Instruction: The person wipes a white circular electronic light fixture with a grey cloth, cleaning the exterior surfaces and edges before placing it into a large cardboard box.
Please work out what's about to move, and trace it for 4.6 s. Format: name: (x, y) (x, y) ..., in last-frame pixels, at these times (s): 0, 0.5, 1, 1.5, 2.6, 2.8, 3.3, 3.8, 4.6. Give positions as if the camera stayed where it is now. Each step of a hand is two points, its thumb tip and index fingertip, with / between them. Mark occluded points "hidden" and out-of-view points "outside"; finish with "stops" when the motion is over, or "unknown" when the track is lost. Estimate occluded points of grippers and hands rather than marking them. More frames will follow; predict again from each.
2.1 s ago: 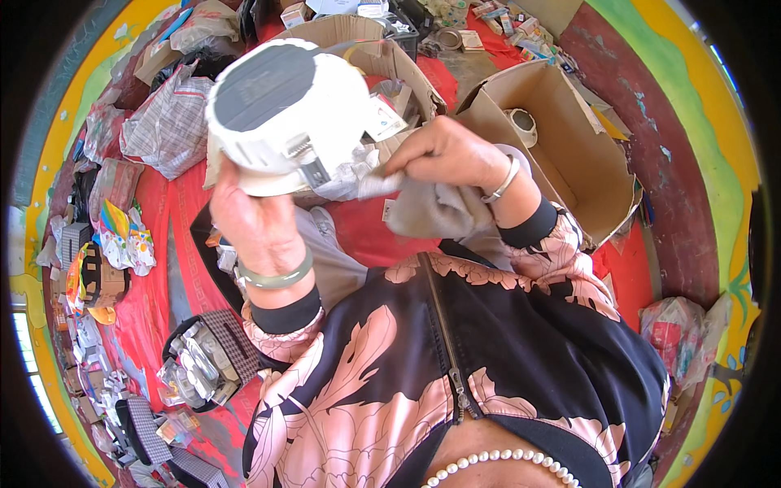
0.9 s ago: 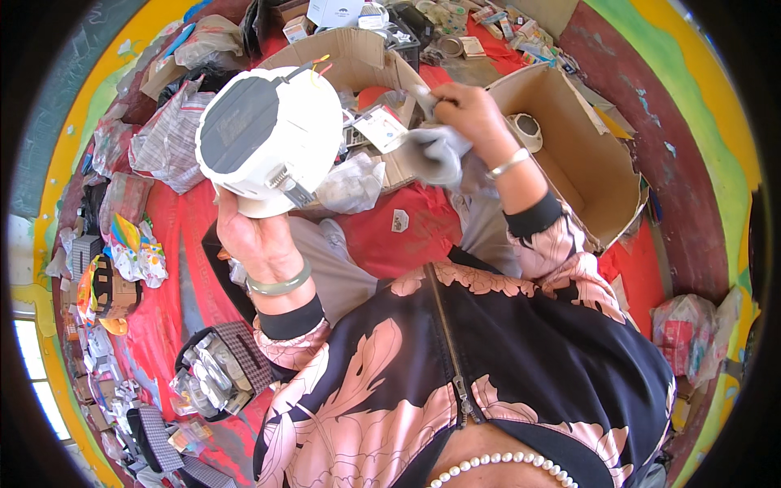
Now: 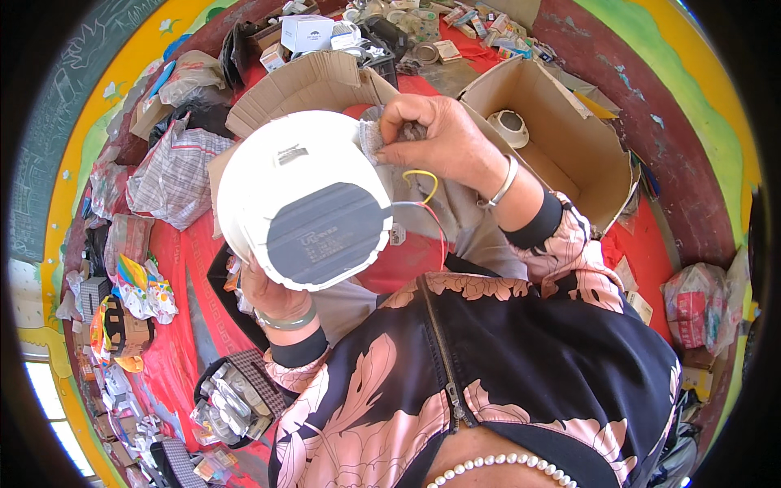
white round light fixture: (305, 199) (338, 213) (341, 198) (343, 224) (290, 201) (296, 189) (297, 223) (289, 190) (259, 171)
grey cloth: (437, 195) (435, 191) (454, 96) (288, 162) (294, 136) (315, 116) (286, 150) (258, 100) (277, 194)
left hand: (253, 259)/(265, 221) (277, 245)/(291, 210) (288, 211)/(313, 187) (288, 209)/(308, 183) (250, 212)/(266, 180) (245, 216)/(260, 183) (253, 208)/(270, 174) (236, 215)/(250, 184) (235, 212)/(251, 179)
right hand: (383, 159)/(394, 141) (374, 141)/(376, 126) (435, 20)/(427, 18) (330, 190)/(301, 166) (332, 181)/(291, 167) (357, 153)/(320, 141) (313, 204)/(271, 177) (350, 142)/(300, 122) (326, 235)/(282, 221)

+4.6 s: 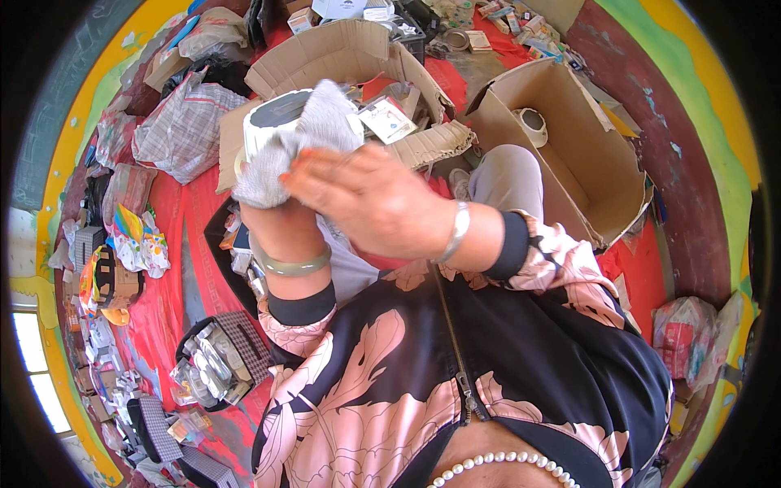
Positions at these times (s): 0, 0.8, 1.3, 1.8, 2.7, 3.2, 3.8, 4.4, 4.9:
white round light fixture: (278, 124) (285, 134) (318, 160) (346, 175) (382, 109) (342, 133) (369, 151) (377, 161) (389, 168)
grey cloth: (299, 146) (332, 120) (410, 78) (437, 171) (406, 66) (387, 143) (390, 93) (406, 193) (394, 85)
left hand: (247, 164)/(269, 132) (244, 156)/(256, 131) (251, 201)/(262, 171) (269, 200)/(294, 171) (280, 160)/(322, 144) (314, 177)/(321, 146) (367, 198)/(341, 151) (338, 213)/(333, 164) (350, 197)/(345, 153)
right hand: (343, 197)/(300, 175) (362, 174)/(340, 152) (436, 114)/(429, 94) (413, 137)/(399, 113) (442, 121)/(430, 85) (417, 199)/(387, 176) (393, 98)/(393, 73) (431, 182)/(411, 193) (356, 118)/(336, 94)

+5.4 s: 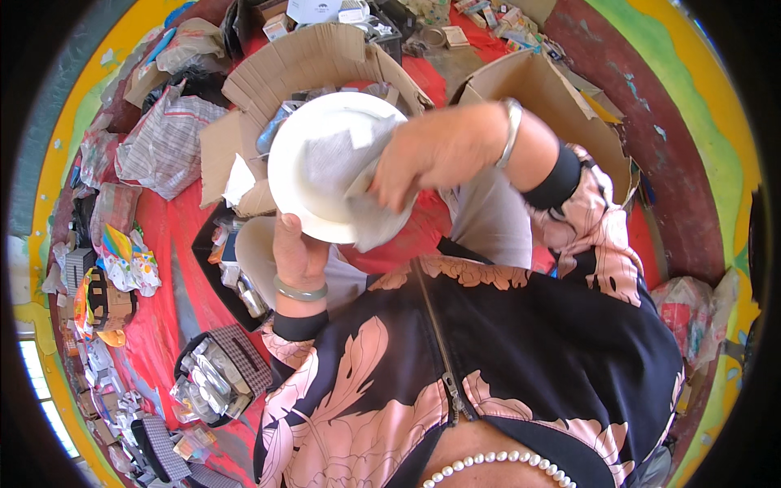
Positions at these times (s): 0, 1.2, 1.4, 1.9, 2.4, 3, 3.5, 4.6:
white round light fixture: (338, 166) (226, 200) (231, 204) (232, 203) (288, 181) (353, 203) (312, 186) (320, 178)
grey cloth: (356, 177) (400, 143) stops
small white wipe: (333, 182) (333, 182) (323, 185) (314, 181) (306, 158) (269, 143) (404, 92) (343, 117)
left hand: (283, 217)/(297, 175) (191, 267)/(192, 227) (199, 270)/(197, 229) (202, 256)/(205, 221) (278, 219)/(258, 191) (323, 230)/(308, 191) (280, 219)/(272, 189) (289, 215)/(281, 184)
right hand: (409, 185)/(396, 199) (364, 194)/(340, 175) (354, 200)/(340, 189) (350, 174)/(344, 169) (332, 136)/(330, 127) (327, 150)/(320, 142) (424, 79)/(419, 71) (376, 143)/(363, 124)

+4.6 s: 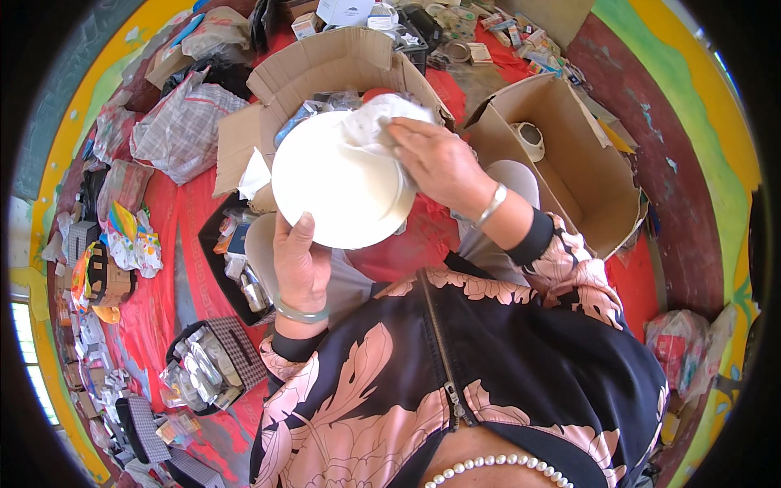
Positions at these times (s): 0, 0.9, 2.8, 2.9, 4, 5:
white round light fixture: (343, 181) (341, 178) (348, 184) (345, 182) (348, 179) (348, 150)
small white wipe: (381, 126) (369, 177) (378, 184) (369, 205) (374, 215) (359, 198)
left hand: (309, 214)/(303, 182) (297, 221)/(300, 186) (306, 211)/(310, 182) (303, 209)/(308, 182) (294, 202)/(306, 175) (266, 187)/(304, 148)
right hand: (401, 153)/(390, 133) (384, 251)/(356, 216) (397, 207)/(377, 175) (398, 228)/(376, 195) (405, 224)/(387, 199) (404, 214)/(395, 195)

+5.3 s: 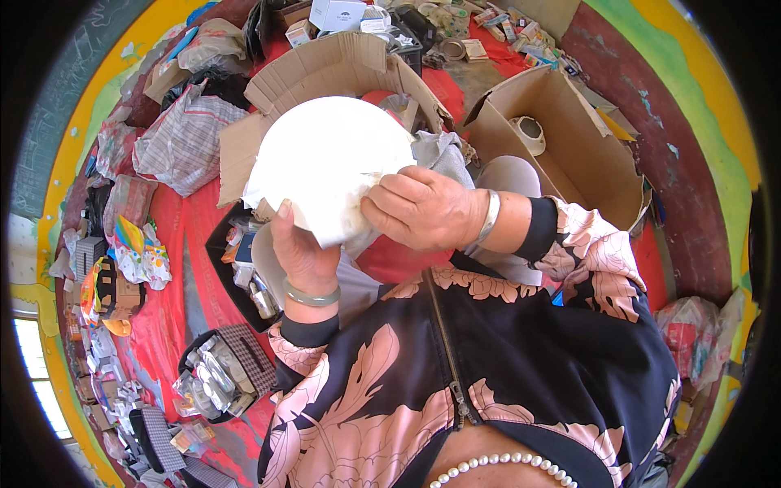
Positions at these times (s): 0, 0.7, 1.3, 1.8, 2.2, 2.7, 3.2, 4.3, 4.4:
white round light fixture: (333, 165) (363, 178) (377, 191) (378, 187) (368, 174) (335, 173) (331, 175) (350, 173) (344, 174)
small white wipe: (345, 213) (371, 99) (329, 102) (324, 116) (315, 139) (351, 144) (345, 199) (329, 217) (333, 225)
left hand: (279, 204)/(298, 166) (333, 222)/(336, 180) (349, 227)/(348, 179) (350, 229)/(345, 181) (324, 220)/(330, 179) (302, 223)/(304, 184) (297, 222)/(302, 183) (303, 221)/(314, 185) (299, 221)/(309, 186)
right hand: (397, 221)/(378, 200) (390, 139)/(392, 103) (363, 158)/(349, 119) (359, 169)/(348, 126) (353, 192)/(336, 152) (388, 182)/(370, 155) (395, 223)/(372, 198) (384, 241)/(356, 223) (391, 244)/(363, 228)

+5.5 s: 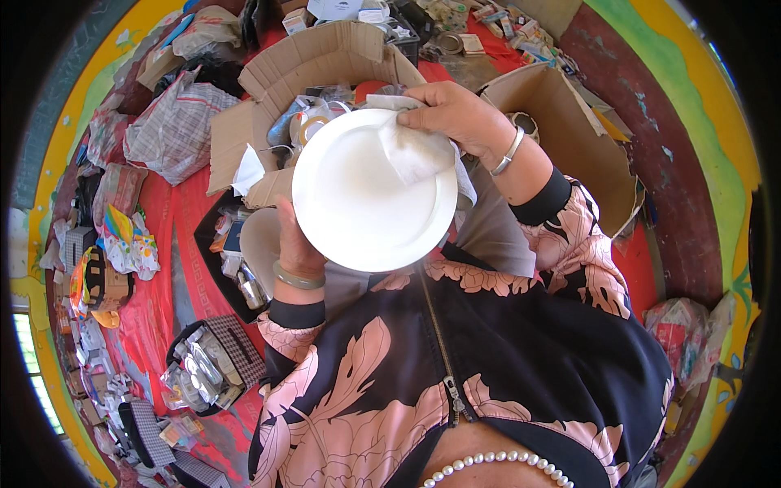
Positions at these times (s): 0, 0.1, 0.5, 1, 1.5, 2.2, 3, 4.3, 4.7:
white round light fixture: (375, 190) (369, 175) (369, 120) (344, 135) (352, 155) (369, 181) (407, 196) (410, 202) (391, 123)
small white wipe: (412, 144) (418, 126) (434, 110) (415, 136) (412, 124) (422, 150) (404, 162) (404, 173) (433, 144)
left hand: (277, 196)/(322, 171) (258, 196)/(316, 157) (297, 195)/(301, 182) (337, 183)/(323, 150) (327, 208)/(321, 169) (344, 236)/(337, 187) (374, 234)/(374, 180) (365, 232)/(362, 164) (302, 175)/(360, 143)
right hand: (398, 120)/(391, 113) (406, 106)/(398, 104) (439, 92)/(431, 90) (418, 117)/(406, 112) (409, 99)/(405, 91) (407, 121)/(402, 115) (375, 151)/(362, 139) (414, 166)/(405, 151) (449, 182)/(432, 160)

